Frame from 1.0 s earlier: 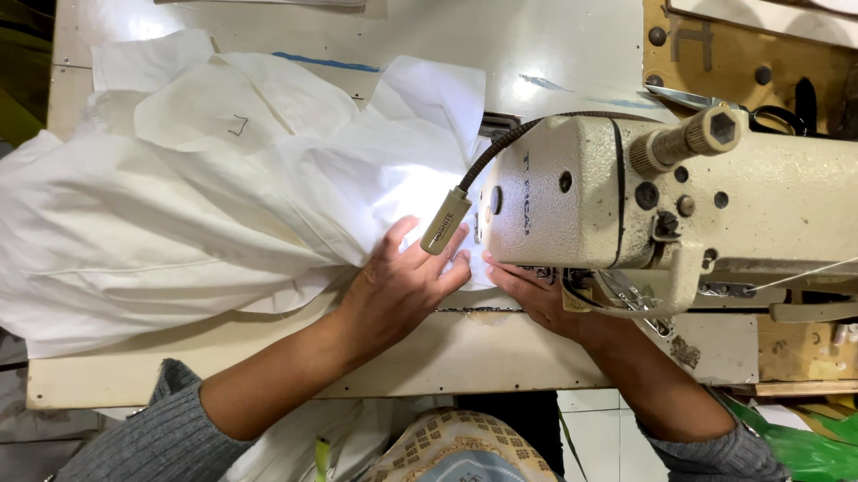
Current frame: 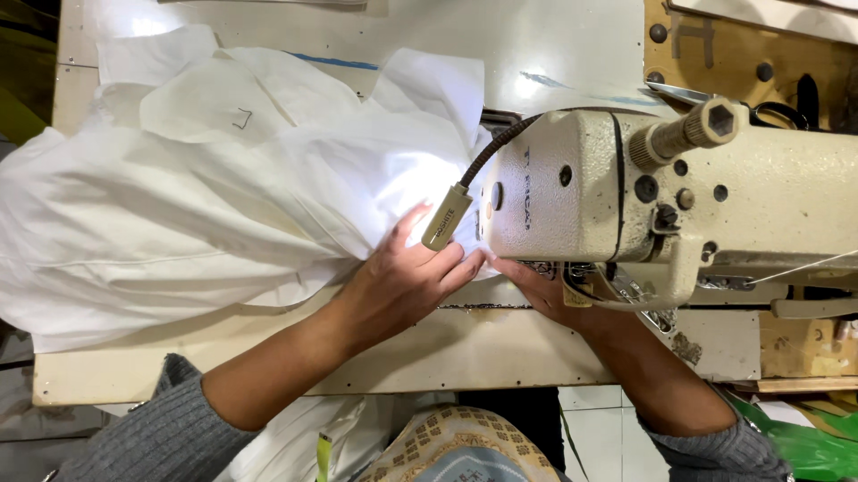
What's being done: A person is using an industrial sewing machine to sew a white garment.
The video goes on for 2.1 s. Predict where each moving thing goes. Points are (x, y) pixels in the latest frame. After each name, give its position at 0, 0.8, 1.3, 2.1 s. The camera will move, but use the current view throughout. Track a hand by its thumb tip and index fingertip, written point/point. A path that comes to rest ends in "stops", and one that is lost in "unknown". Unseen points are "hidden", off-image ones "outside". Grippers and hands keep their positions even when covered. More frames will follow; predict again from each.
white garment: (248, 190) (250, 185) (247, 182) (223, 183)
left hand: (460, 260)/(473, 253) (456, 256)/(472, 245) (456, 245)/(469, 236) (422, 230)/(458, 233)
right hand: (519, 287)/(494, 264) (510, 278)/(499, 252) (509, 276)/(504, 253) (648, 311)/(638, 304)

